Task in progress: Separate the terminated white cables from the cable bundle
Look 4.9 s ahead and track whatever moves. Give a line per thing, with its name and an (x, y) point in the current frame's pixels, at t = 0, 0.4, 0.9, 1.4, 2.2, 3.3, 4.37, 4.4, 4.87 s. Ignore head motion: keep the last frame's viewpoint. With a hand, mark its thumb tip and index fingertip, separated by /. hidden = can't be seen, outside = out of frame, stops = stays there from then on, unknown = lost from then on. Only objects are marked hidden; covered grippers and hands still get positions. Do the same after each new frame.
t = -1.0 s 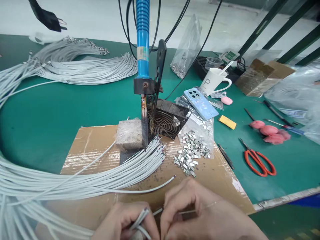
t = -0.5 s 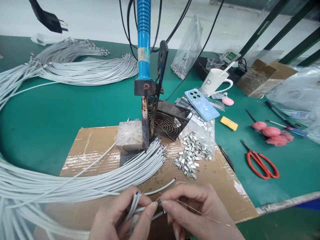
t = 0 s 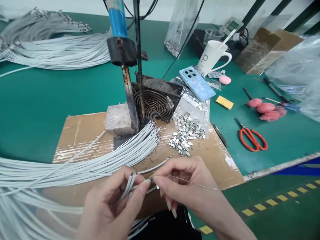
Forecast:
small bunch of white cables: hidden (127, 183) (130, 177) (139, 174) (137, 177) (137, 172) (141, 178) (141, 178) (143, 181)
thin solder wire: (193, 183) (182, 199) (206, 182) (208, 205) outside (209, 238) hidden hidden hidden
white cables with metal connectors: (138, 227) (138, 227) (138, 227) (138, 227) outside outside (136, 237) (136, 237) (133, 237)
right hand: (148, 183)/(156, 187) (145, 176)/(146, 185) (170, 155)/(166, 152) (163, 198)/(159, 198) (176, 215)/(161, 230) (173, 210)/(158, 226) (170, 206)/(158, 216) (169, 205)/(158, 216) (160, 190)/(156, 183)

